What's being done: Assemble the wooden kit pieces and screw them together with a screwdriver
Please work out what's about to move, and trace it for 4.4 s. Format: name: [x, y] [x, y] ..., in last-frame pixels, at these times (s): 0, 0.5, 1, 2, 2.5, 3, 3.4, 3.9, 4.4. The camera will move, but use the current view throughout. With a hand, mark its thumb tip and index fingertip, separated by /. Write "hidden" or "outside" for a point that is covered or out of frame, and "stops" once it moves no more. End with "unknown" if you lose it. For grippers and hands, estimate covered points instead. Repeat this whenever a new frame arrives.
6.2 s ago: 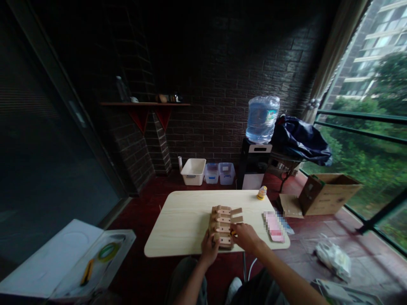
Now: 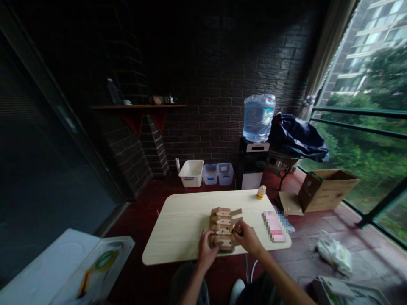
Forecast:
yellow and black screwdriver: [235, 230] [264, 247] [261, 252] [256, 242] [256, 241] [255, 242] [250, 241] [247, 235] [244, 230]
left hand: [220, 242]/[216, 234] [226, 234]/[228, 231] [242, 220]/[240, 222] [244, 232]/[245, 233] [243, 231]/[245, 234] [245, 236]/[245, 237] [241, 235]/[240, 234] [237, 228]/[237, 225] [232, 258]/[236, 247]
right hand: [235, 233]/[236, 231] [266, 245]/[263, 245] [264, 250]/[262, 249] [255, 244]/[253, 241] [256, 243]/[254, 242] [254, 244]/[252, 242] [251, 243]/[249, 242] [250, 237]/[249, 237] [243, 232]/[241, 231]

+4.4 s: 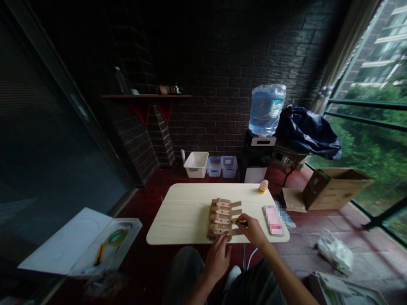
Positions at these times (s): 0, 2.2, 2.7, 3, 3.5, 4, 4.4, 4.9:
left hand: [227, 247]/[232, 237] [222, 247]/[228, 224] [222, 251]/[228, 226] [220, 252]/[227, 228] [218, 253]/[226, 229] [217, 233]/[223, 227] [218, 227]/[223, 221] [218, 223]/[225, 218]
right hand: [239, 224]/[237, 223] [228, 218]/[226, 216] [230, 218]/[230, 217] [229, 218]/[229, 219] [226, 222]/[226, 219] [226, 222]/[226, 218] [231, 223]/[232, 219] [242, 224]/[239, 222]

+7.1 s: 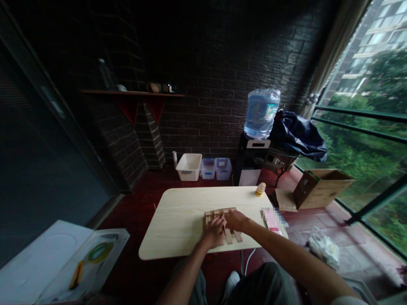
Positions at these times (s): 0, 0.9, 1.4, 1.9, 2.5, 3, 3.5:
wooden kit assembly with slats: [221, 225] [222, 224] [222, 225] [221, 225] [222, 225] [226, 223] [230, 225]
yellow and black screwdriver: hidden hidden hidden hidden [240, 217] [254, 229] [252, 228]

